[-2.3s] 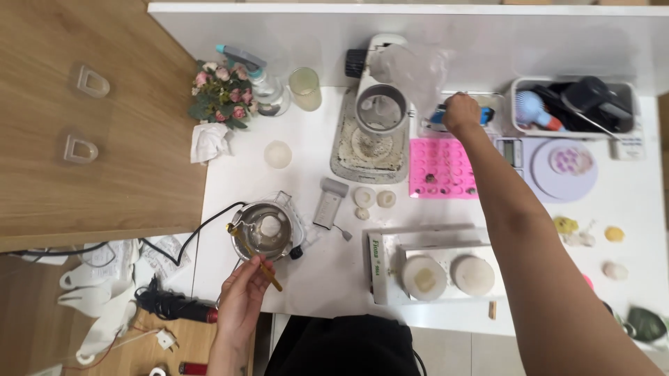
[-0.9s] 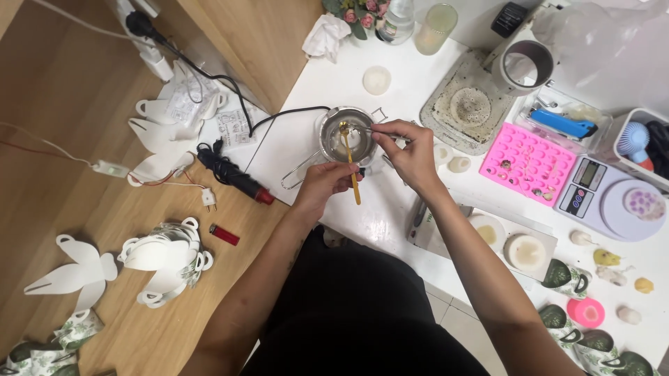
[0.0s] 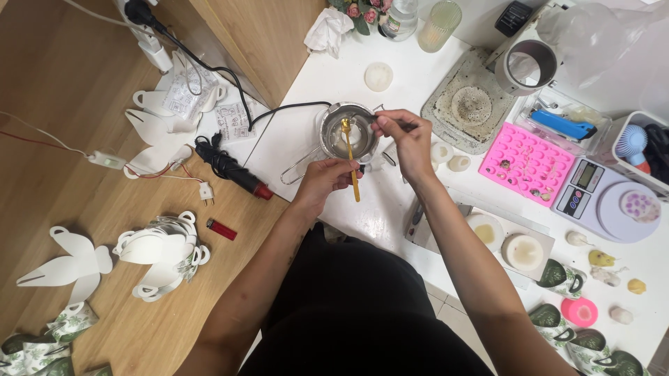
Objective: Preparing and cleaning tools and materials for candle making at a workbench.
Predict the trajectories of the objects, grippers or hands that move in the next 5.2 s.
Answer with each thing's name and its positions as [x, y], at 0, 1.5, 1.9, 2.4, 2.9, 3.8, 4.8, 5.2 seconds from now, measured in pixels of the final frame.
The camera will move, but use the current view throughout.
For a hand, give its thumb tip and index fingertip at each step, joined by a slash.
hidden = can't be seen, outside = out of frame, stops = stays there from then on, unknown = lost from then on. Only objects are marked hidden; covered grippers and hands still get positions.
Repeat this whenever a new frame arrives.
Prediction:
gold spoon: [350, 159] [359, 168] [355, 142] stops
curved metal tweezers: [383, 120] [429, 118] [469, 123] [474, 154] [484, 192] [460, 129] [478, 119] [493, 155]
crumpled white tissue: [328, 32] [328, 32] [328, 32] [328, 32] [341, 21] [405, 99] [444, 138] [413, 126]
candle wick with metal tab: hidden [412, 114] [452, 116] [460, 146] [473, 180] [442, 122] [451, 102] [404, 103]
left hand: [352, 162]/[357, 166] [352, 168]/[347, 180] [350, 161]/[340, 173] [325, 177]/[324, 169] [334, 53]/[338, 47] [393, 89]/[417, 80] [433, 129]/[441, 127] [402, 122]/[414, 118]
right hand: [381, 119]/[377, 114] [444, 123]/[438, 119] [489, 130]/[484, 126] [491, 166]/[487, 160] [500, 210]/[497, 203] [490, 142]/[480, 135] [498, 143]/[496, 127] [522, 187]/[524, 169]

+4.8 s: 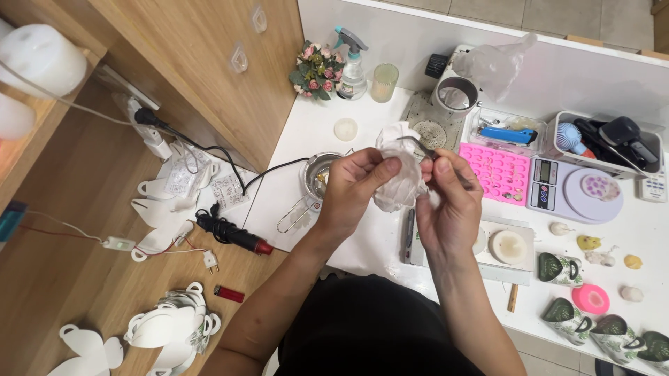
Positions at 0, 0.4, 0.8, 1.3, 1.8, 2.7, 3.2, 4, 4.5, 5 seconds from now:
curved metal tweezers: [424, 149] [439, 172] [415, 162] [412, 161] [415, 156] [416, 134] [446, 111] [443, 120] [436, 124] [416, 133]
crumpled white tissue: [400, 167] [375, 164] [373, 160] [385, 164] [387, 174] [408, 172] [417, 188] [406, 116] [422, 121] [404, 130]
candle wick with metal tab: [400, 141] [364, 149] [364, 146] [377, 146] [387, 140] [398, 125] [423, 115] [423, 107] [413, 110] [397, 119]
left hand: [392, 163]/[399, 161] [366, 164]/[375, 158] [367, 160]/[376, 160] [376, 163]/[386, 158] [371, 153]/[384, 153] [400, 156]/[407, 150] [410, 175]/[412, 173] [388, 119]/[384, 113] [396, 129]/[401, 104] [398, 133]/[397, 117]
right hand: [445, 164]/[441, 153] [468, 191]/[464, 177] [429, 172]/[425, 155] [419, 168]/[418, 156] [427, 166]/[429, 154] [439, 157]/[439, 145] [459, 129]/[459, 119] [460, 136]/[460, 122] [449, 139]/[450, 130] [437, 144]/[433, 136]

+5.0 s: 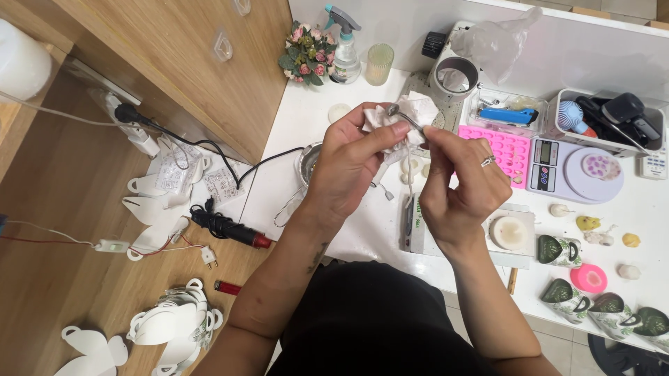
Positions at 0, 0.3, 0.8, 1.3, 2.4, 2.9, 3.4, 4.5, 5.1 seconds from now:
curved metal tweezers: [415, 125] [416, 124] [419, 119] [442, 117] [507, 83] [459, 112] [449, 131] [552, 117] [503, 141]
crumpled white tissue: [402, 122] [389, 131] [394, 134] [412, 144] [386, 144] [425, 104] [426, 117] [365, 198] [342, 205]
candle wick with metal tab: [394, 111] [393, 110] [382, 150] hidden [496, 57] [436, 113] hidden hidden hidden
left hand: [395, 126]/[394, 108] [387, 126]/[381, 115] [373, 125]/[389, 112] [398, 134]/[406, 124] [359, 134]/[379, 125] [397, 128]/[411, 81] [417, 120]/[415, 104] [360, 196]/[359, 186] [335, 200]/[335, 192]
right hand: [438, 136]/[433, 129] [438, 135]/[433, 128] [438, 135]/[435, 128] [453, 130]/[453, 120] [512, 102]/[514, 90] [469, 126]/[469, 117] [456, 136]/[457, 126] [562, 128]/[562, 118] [513, 150]/[508, 144]

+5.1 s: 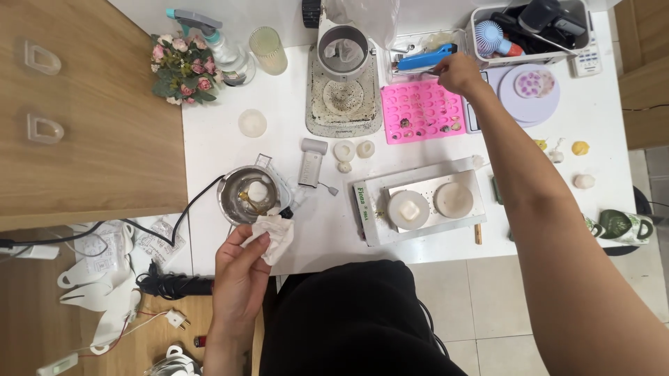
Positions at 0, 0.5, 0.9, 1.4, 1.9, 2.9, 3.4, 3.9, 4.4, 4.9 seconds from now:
curved metal tweezers: [430, 71] [436, 113] [443, 109] [437, 110] [436, 108] [278, 152] [432, 122] [418, 118] [327, 132] [289, 149]
crumpled white tissue: [272, 237] [274, 222] [260, 225] [241, 247] [256, 244] [203, 291] [209, 277] [208, 287] [218, 264] [207, 279]
left hand: [261, 236]/[259, 225] [262, 224]/[258, 213] [249, 227]/[248, 215] [231, 250]/[227, 241] [245, 248]/[241, 238] [193, 299]/[186, 286] [197, 284]/[196, 263] [197, 292]/[196, 269] [206, 271]/[206, 249] [196, 286]/[197, 264]
right hand: [442, 78]/[435, 72] [445, 117]/[440, 112] [452, 110]/[448, 109] [448, 111]/[444, 109] [436, 119]/[440, 117] [288, 154]/[285, 148] [431, 129]/[433, 123] [428, 124]/[432, 118] [334, 141]/[339, 134] [303, 155]/[309, 147]

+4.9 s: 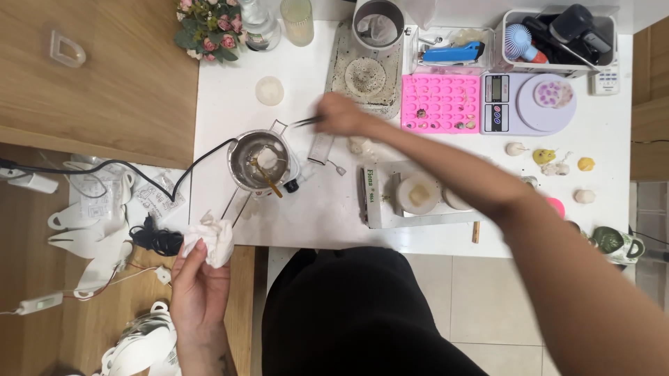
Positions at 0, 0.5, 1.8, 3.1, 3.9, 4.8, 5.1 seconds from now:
gold spoon: [267, 178] [267, 178] [267, 178] [267, 178] [266, 169] [261, 158] [255, 156]
curved metal tweezers: [305, 122] [466, 100] [342, 110] [304, 192] [257, 229] stops
crumpled white tissue: [210, 239] [215, 231] [203, 235] [181, 243] [178, 242] [165, 236] [164, 237]
left hand: [199, 244]/[202, 223] [205, 232]/[209, 211] [191, 239]/[189, 224] [167, 248]/[165, 237] [165, 246]/[166, 235] [151, 242]/[152, 228] [150, 242]/[151, 229]
right hand: [316, 131]/[323, 124] [462, 111]/[477, 111] [351, 120]/[357, 114] [325, 197]/[336, 177] [281, 161]/[278, 156] [271, 153]/[269, 152] [271, 151]/[265, 150]

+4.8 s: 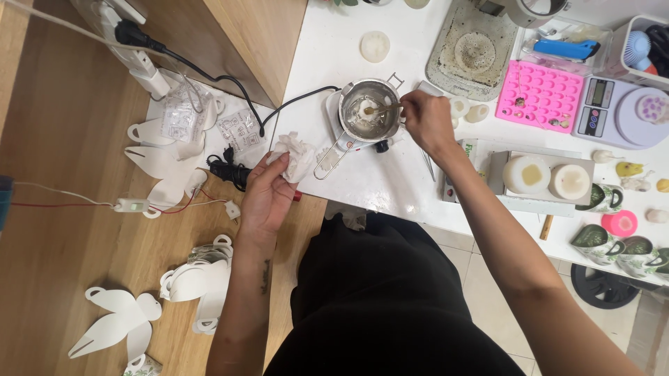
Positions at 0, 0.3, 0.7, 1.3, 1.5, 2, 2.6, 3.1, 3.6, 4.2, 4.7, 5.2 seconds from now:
gold spoon: [385, 109] [381, 104] [390, 111] [389, 114] [391, 111] [381, 117] [380, 116] [398, 117] [397, 102] [405, 107] [399, 115] [394, 129]
crumpled white tissue: [295, 157] [293, 157] [292, 158] [290, 158] [290, 158] [290, 159] [289, 161] [289, 158] [288, 157] [320, 148] [342, 161] [343, 161]
left hand: [282, 158]/[283, 145] [281, 158]/[282, 147] [280, 158]/[281, 146] [280, 158]/[282, 145] [280, 159]/[281, 145] [279, 160]/[281, 145] [279, 159]/[281, 145] [278, 158]/[278, 144] [277, 159]/[279, 144] [330, 148]/[327, 140] [347, 160]/[342, 155] [349, 161]/[344, 155]
right hand: [406, 105]/[401, 103] [408, 102]/[401, 100] [415, 104]/[409, 101] [406, 105]/[401, 104] [409, 102]/[403, 100] [397, 110]/[392, 108] [397, 107]/[392, 105] [416, 100]/[408, 97] [421, 110]/[418, 111] [421, 114]/[420, 110] [410, 137]/[409, 133] [417, 128]/[412, 125]

